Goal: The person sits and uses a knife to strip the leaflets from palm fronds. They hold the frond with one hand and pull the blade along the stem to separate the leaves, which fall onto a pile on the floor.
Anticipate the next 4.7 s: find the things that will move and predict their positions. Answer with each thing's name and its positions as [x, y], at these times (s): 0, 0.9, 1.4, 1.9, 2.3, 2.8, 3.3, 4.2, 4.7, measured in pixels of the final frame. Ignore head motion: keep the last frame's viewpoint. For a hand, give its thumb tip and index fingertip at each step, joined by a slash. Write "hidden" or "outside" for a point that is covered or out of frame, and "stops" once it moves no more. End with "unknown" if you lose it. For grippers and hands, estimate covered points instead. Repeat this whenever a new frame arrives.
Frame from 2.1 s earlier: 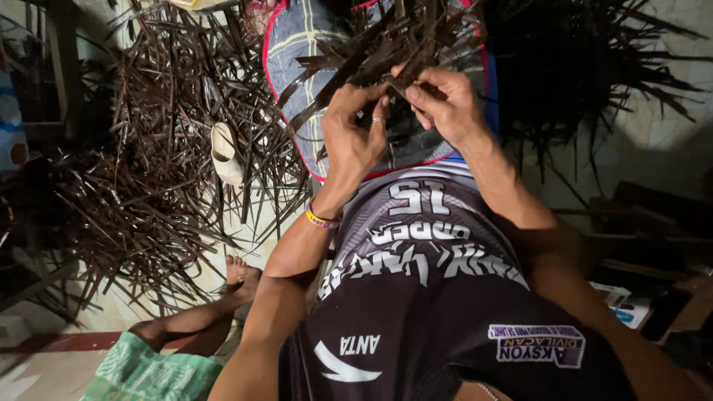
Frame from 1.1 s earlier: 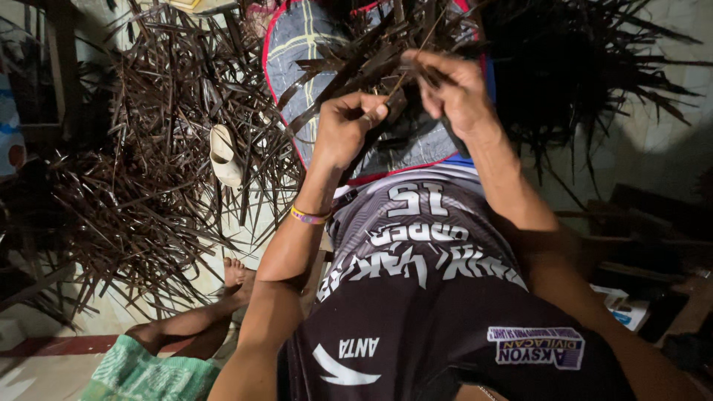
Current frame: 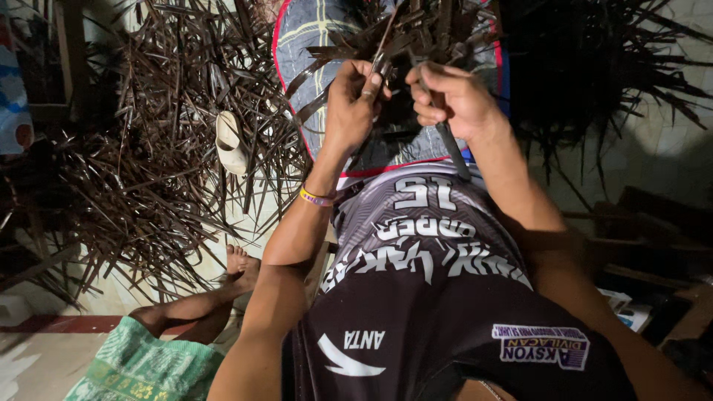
knife with dark handle: [439, 120] [443, 124] [436, 118] [435, 111] [431, 107] [441, 114] [432, 108] [454, 113] [452, 105]
brown palm leaflet with thin midrib: [382, 47] [385, 57] [404, 58] [406, 57] [403, 52] [417, 44] [424, 34] [417, 63] [383, 70]
left hand: [378, 74]/[373, 78] [393, 77]/[382, 90] [406, 88]/[399, 94] [408, 104]/[406, 112] [396, 92]/[391, 95] [400, 95]/[399, 101] [408, 98]/[405, 103] [407, 105]/[397, 116] [349, 49]/[342, 49]
right hand: [421, 74]/[410, 82] [418, 87]/[430, 85] [411, 93]/[417, 90] [414, 90]/[422, 83] [414, 89]/[414, 86] [414, 86]/[408, 79] [418, 81]/[418, 86] [435, 58]/[419, 60] [440, 65]/[441, 66]

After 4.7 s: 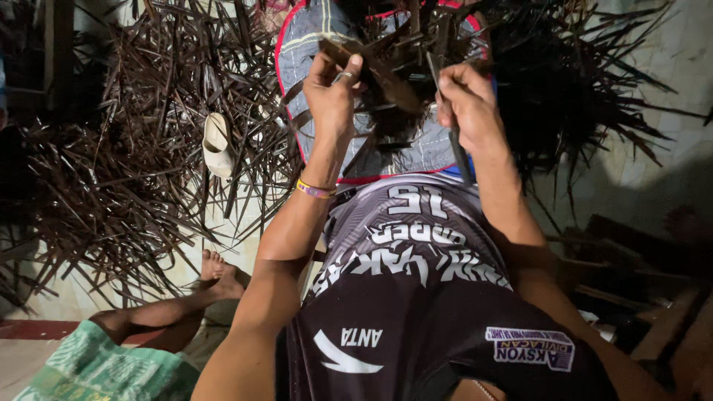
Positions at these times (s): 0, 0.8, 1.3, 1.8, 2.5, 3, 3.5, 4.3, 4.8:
knife with dark handle: [449, 118] [439, 96] [420, 110] [414, 113] [436, 137] [438, 133] [441, 132] [441, 125] [435, 103]
brown palm leaflet with thin midrib: [388, 80] [407, 76] [390, 55] [393, 57] [407, 77] [411, 83] [299, 87] [385, 67] [404, 81]
left hand: [357, 57]/[351, 57] [373, 94]/[370, 95] [359, 83]/[352, 82] [371, 82]/[359, 79] [385, 91]/[387, 89] [381, 97]/[379, 91] [332, 73]/[326, 65] [381, 73]/[394, 84] [396, 95]/[400, 91]
right hand: [441, 80]/[441, 82] [433, 84]/[442, 74] [412, 100]/[415, 92] [407, 102]/[412, 93] [419, 102]/[431, 95] [417, 93]/[425, 94] [419, 99]/[435, 95] [421, 78]/[416, 76] [424, 89]/[421, 86]

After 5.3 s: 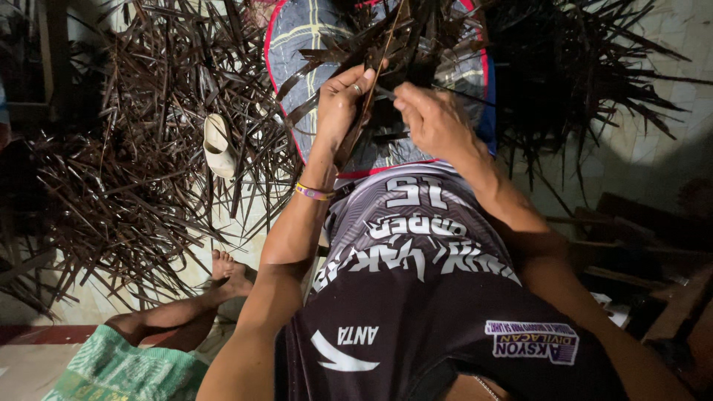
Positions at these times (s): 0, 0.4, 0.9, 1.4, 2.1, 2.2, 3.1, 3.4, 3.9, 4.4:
knife with dark handle: [410, 109] [406, 123] [459, 105] [475, 96] [420, 111] [409, 120] [441, 117] [457, 87] [468, 50] [428, 106]
brown palm leaflet with thin midrib: [377, 74] [377, 72] [361, 55] [388, 78] [384, 45] [398, 51] [410, 74] [407, 79] [388, 64] [425, 47]
left hand: [374, 73]/[385, 62] [376, 61]/[380, 69] [350, 55]/[346, 61] [344, 93]/[328, 86] [359, 84]/[367, 86] [366, 89]/[378, 87] [377, 113]/[378, 113] [354, 132]/[359, 131] [297, 112]/[303, 112] [388, 90]/[389, 92]
right hand: [398, 101]/[396, 100] [399, 117]/[392, 117] [419, 90]/[411, 88] [449, 74]/[444, 89] [405, 102]/[398, 94] [389, 113]/[392, 106] [424, 81]/[415, 61] [451, 49]/[456, 30] [462, 46]/[466, 19] [411, 101]/[399, 63]

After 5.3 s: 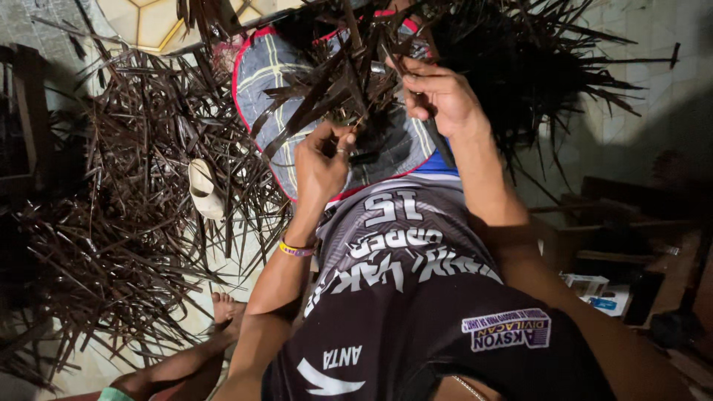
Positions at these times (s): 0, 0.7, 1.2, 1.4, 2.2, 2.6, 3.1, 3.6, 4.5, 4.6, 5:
knife with dark handle: [420, 107] [428, 93] [426, 86] [414, 90] [422, 93] [404, 111] [385, 123] [391, 127] [388, 128] [390, 119] [380, 135]
brown palm leaflet with thin midrib: [385, 91] [367, 96] [355, 101] [361, 93] [369, 96] [357, 99] [362, 92] [363, 96] [364, 87] [366, 89] [361, 83]
left hand: [351, 135]/[351, 141] [322, 153]/[324, 155] [300, 160]/[303, 164] [319, 143]/[327, 143] [333, 150]/[337, 152] [330, 140]/[335, 147] [334, 138]/[342, 144] [336, 145]/[346, 154] [347, 127]/[355, 136] [344, 134]/[351, 145] [337, 131]/[344, 142]
right hand: [406, 80]/[389, 63] [411, 57]/[399, 42] [410, 49]/[396, 37] [401, 58]/[386, 42] [415, 57]/[398, 36] [384, 87]/[369, 66] [371, 110]/[356, 89] [373, 111]/[357, 93] [372, 109]/[357, 90] [378, 98]/[365, 78] [362, 125]/[341, 108]

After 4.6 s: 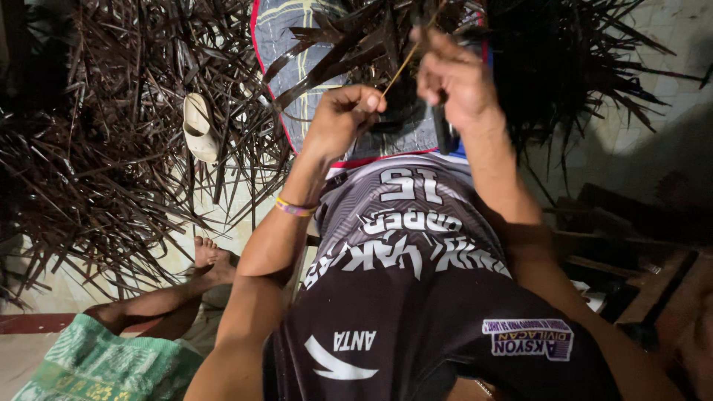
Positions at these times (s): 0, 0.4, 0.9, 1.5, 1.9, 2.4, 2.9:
knife with dark handle: [432, 89] [419, 105] [471, 75] [442, 95] [446, 82] [445, 75] [367, 41]
brown palm leaflet with thin midrib: [414, 49] [410, 41] [414, 70] [337, 60] [408, 65] [330, 34] [340, 27]
left hand: [379, 96]/[384, 111] [371, 91]/[376, 106] [356, 120]/[358, 135] [296, 118]/[309, 113] [346, 113]/[349, 126] [317, 91]/[323, 99] [334, 70]/[338, 77]
right hand: [425, 62]/[415, 36] [401, 90]/[382, 65] [470, 37]/[460, 14] [433, 61]/[421, 61] [445, 53]/[439, 34] [451, 25]/[450, 11] [422, 39]/[425, 15]

